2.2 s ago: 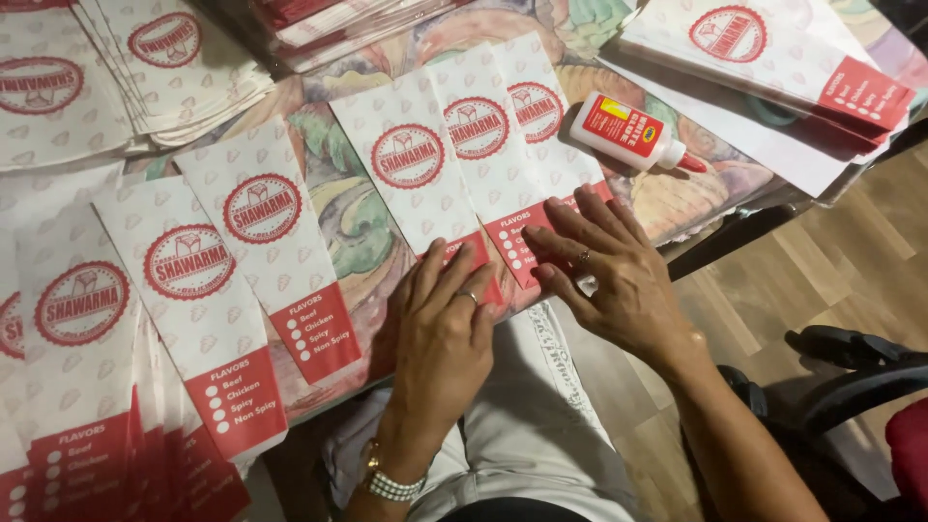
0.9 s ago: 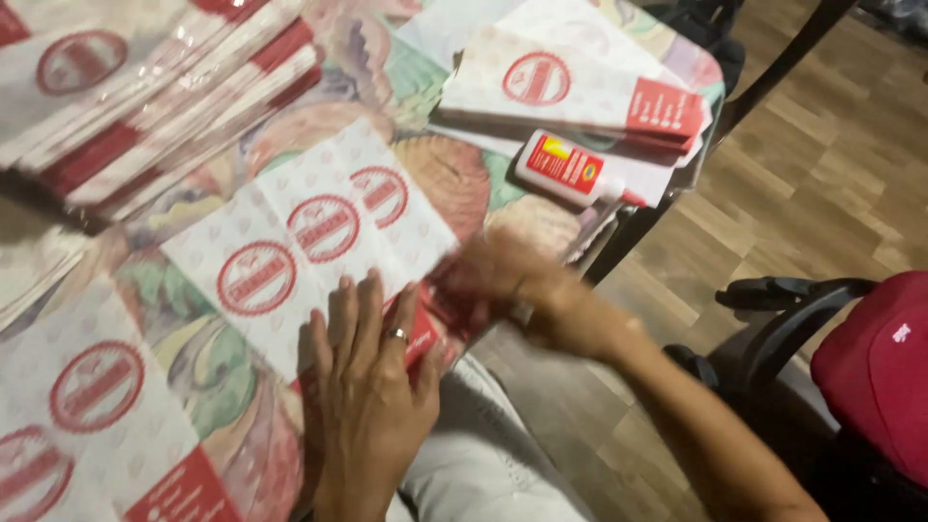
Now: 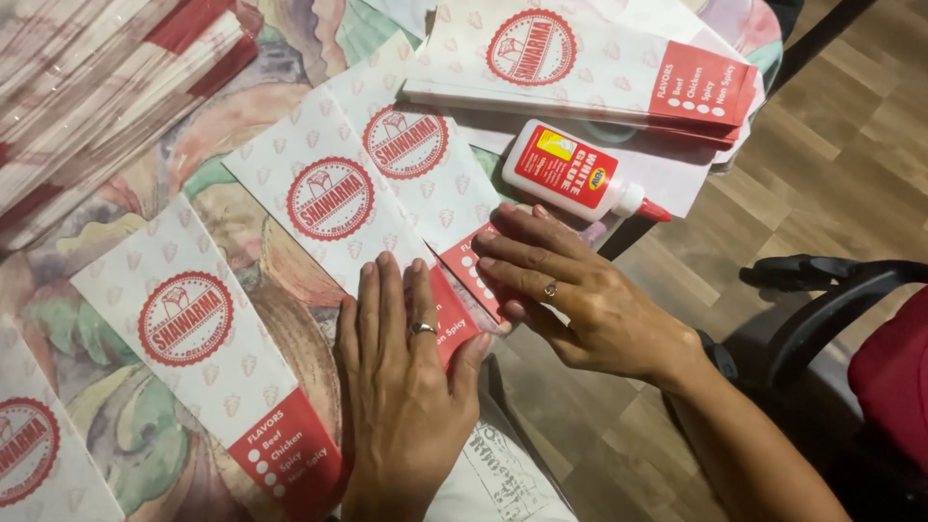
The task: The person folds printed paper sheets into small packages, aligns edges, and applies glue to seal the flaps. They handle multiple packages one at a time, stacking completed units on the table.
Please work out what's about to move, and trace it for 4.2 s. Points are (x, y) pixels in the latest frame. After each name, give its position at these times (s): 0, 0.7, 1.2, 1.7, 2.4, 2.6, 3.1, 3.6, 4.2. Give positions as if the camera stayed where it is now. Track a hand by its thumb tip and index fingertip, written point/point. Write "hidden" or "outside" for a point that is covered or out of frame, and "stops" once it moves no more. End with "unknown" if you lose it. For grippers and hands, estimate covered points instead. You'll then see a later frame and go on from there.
red and white shawarma paper sleeve: (218, 355) (223, 357) (294, 284) (284, 297) stops
red and white shawarma paper sleeve: (36, 479) (36, 479) (36, 479) (57, 484) (183, 377) (185, 382) (175, 397) (180, 394) (184, 384)
left hand: (487, 331)/(420, 264) (291, 511)/(286, 472) (372, 410)/(367, 379) outside outside outside outside outside/(246, 498) outside
right hand: (506, 308)/(479, 262) (448, 406)/(424, 378) (447, 368)/(438, 335) (439, 397)/(409, 379) outside outside outside (341, 479)/(302, 476) (360, 446)/(323, 441)

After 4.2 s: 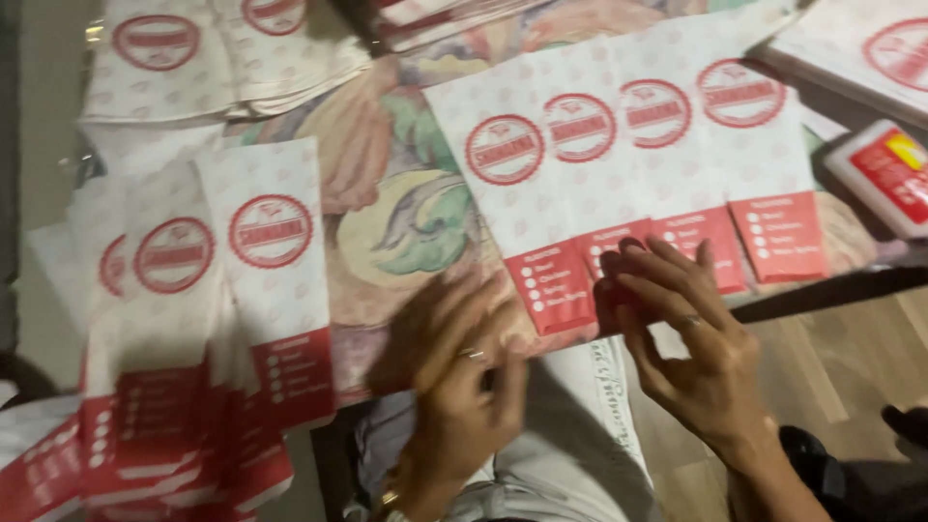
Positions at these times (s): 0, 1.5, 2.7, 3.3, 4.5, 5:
red and white shawarma paper sleeve: (277, 276) (424, 217) (457, 215) stops
red and white shawarma paper sleeve: (168, 302) (168, 302) (168, 302) (168, 302) (397, 226) (391, 232)
left hand: (502, 338)/(508, 301) (449, 357)/(447, 353) (476, 336)/(474, 303) (176, 388)/(128, 349) (408, 345)/(401, 324) (414, 373)/(407, 363)
right hand: (623, 308)/(617, 283) (472, 361)/(466, 352) (531, 335)/(529, 305) (529, 337)/(519, 311) (471, 355)/(449, 334) (441, 375)/(431, 368)

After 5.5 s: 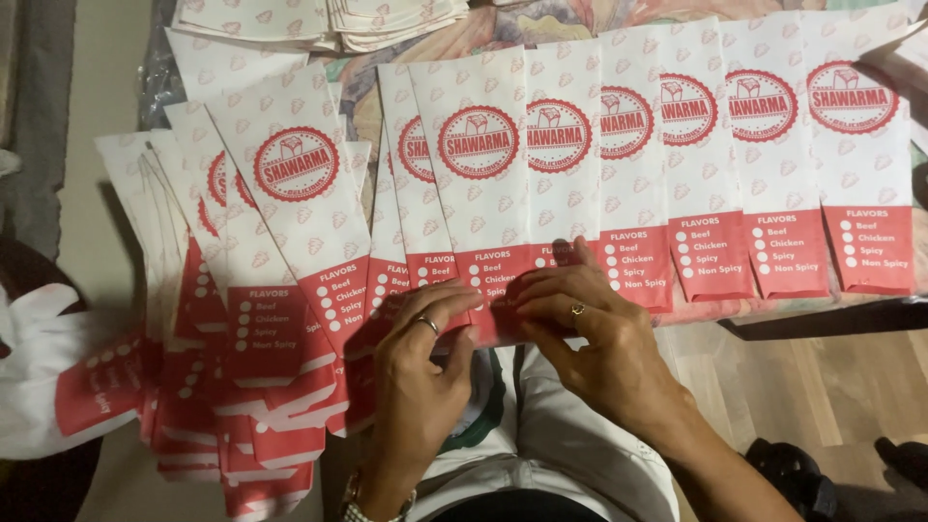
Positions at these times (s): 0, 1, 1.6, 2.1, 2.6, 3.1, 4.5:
red and white shawarma paper sleeve: (387, 210) (356, 211) (347, 213) (347, 213) (347, 213) (347, 213) (356, 206)
left hand: (464, 326)/(479, 298) (321, 319)/(333, 277) (369, 343)/(389, 312) (419, 352)/(418, 335) (417, 334)/(415, 331) (415, 327)/(417, 316) (343, 350)/(361, 337)
right hand: (518, 320)/(519, 319) (512, 330)/(474, 310) (431, 347)/(417, 318) (440, 355)/(423, 344) (443, 342)/(441, 343) (446, 329)/(440, 327) (378, 345)/(377, 349)

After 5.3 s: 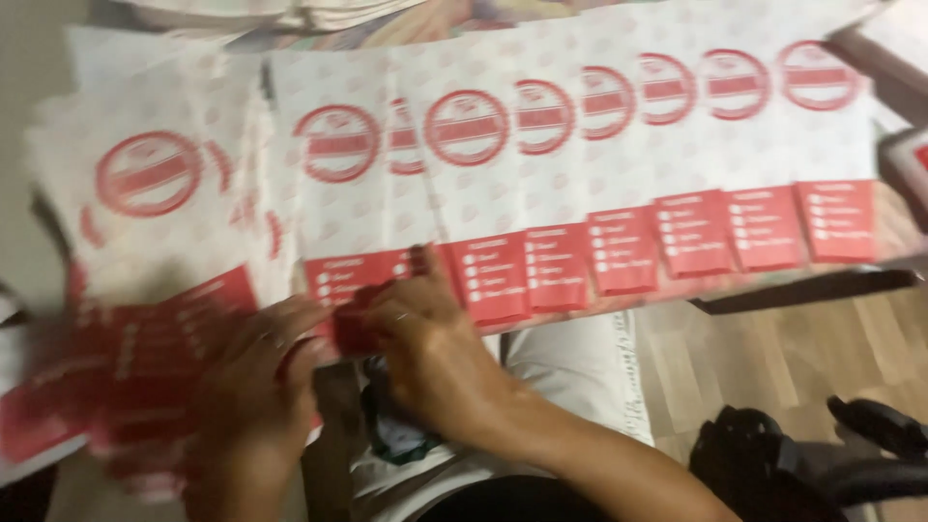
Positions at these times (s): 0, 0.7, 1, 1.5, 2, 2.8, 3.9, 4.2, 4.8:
white glue bottle with red nozzle: (911, 167) outside outside outside outside outside outside outside (915, 299)
left hand: (311, 336)/(324, 311) (536, 257)/(538, 256) (858, 233)/(871, 223) (833, 251)/(847, 224) (803, 289)/(844, 221) (842, 270)/(843, 218) (821, 222)/(852, 224) (835, 231)/(849, 219) (747, 294)/(774, 245)
right hand: (371, 334)/(359, 334) outside outside outside outside outside outside outside (863, 327)/(888, 322)

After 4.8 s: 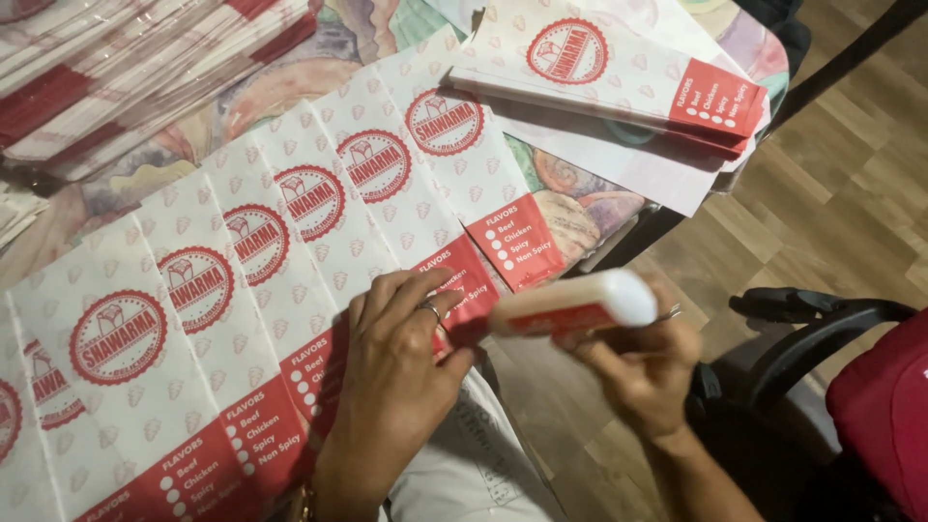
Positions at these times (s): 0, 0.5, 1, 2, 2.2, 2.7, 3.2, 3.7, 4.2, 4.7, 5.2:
white glue bottle with red nozzle: (568, 307) (579, 306) (617, 300) (608, 284) (656, 284) (530, 316) (538, 318) (526, 360) (530, 355) (531, 352) (529, 429)
left hand: (463, 352)/(456, 299) (478, 354)/(458, 295) (467, 319)/(459, 298) (435, 303)/(460, 295) (413, 305)/(422, 295) (416, 375)/(398, 341) (415, 373)/(396, 346) (392, 360)/(394, 354) (361, 363)/(391, 354) (364, 367)/(393, 355) (338, 394)/(335, 388)
right hand: (565, 337)/(585, 321) (571, 336)/(609, 295) (609, 328)/(671, 285) (600, 312)/(638, 280) (654, 306)/(671, 278) (530, 347)/(572, 305) (538, 351)/(581, 299) (515, 388)/(564, 373) (520, 384)/(573, 352) (524, 380)/(580, 355) (518, 465)/(571, 417)

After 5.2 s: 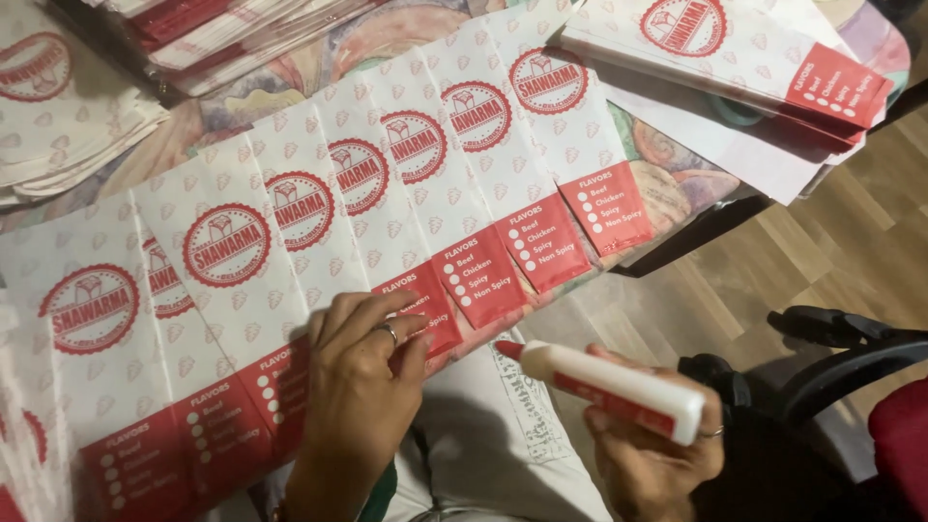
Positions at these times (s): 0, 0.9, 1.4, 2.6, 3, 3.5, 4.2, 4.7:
white glue bottle with red nozzle: (606, 387) (549, 383) (569, 376) (552, 373) (503, 413) (488, 415) (521, 394) (447, 428)
left hand: (426, 329)/(424, 323) (428, 377)/(423, 323) (436, 363)/(423, 322) (381, 349)/(421, 327) (357, 388)/(349, 368) (358, 417)/(357, 362) (379, 405)/(357, 361) (324, 385)/(355, 366)
right hand: (592, 419)/(650, 381) (533, 416)/(581, 383) (556, 404)/(633, 382) (548, 396)/(622, 374) (492, 428)/(534, 403) (472, 443)/(523, 409) (521, 418)/(579, 401) (438, 453)/(481, 412)

